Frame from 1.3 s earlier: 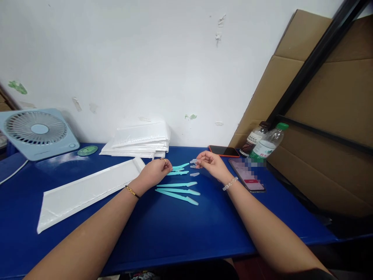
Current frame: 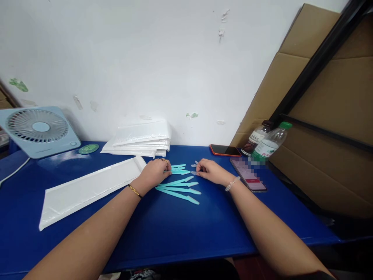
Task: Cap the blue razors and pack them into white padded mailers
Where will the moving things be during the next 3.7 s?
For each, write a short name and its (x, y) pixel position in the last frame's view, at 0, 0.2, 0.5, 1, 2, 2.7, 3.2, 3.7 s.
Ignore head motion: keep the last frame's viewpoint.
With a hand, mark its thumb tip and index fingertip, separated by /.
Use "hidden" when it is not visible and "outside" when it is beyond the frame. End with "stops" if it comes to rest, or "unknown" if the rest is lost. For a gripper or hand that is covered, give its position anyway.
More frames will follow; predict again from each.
blue razor: (174, 170) (175, 169) (177, 169) (177, 181) stops
blue razor: (177, 173) (177, 173) (177, 173) (175, 172) (178, 183) stops
blue razor: hidden hidden hidden (178, 168) (178, 169) (182, 180) stops
clear razor cap: hidden hidden hidden hidden (191, 169) (195, 178) stops
clear razor cap: hidden hidden hidden hidden hidden (198, 163) (191, 169) (188, 168)
right hand: (197, 173)/(199, 174) (197, 171)/(198, 171) (194, 171)/(196, 171) (200, 168)/(198, 167) (196, 169)/(193, 170) (199, 165)/(200, 164) (196, 168)/(195, 169) (192, 168)/(192, 168)

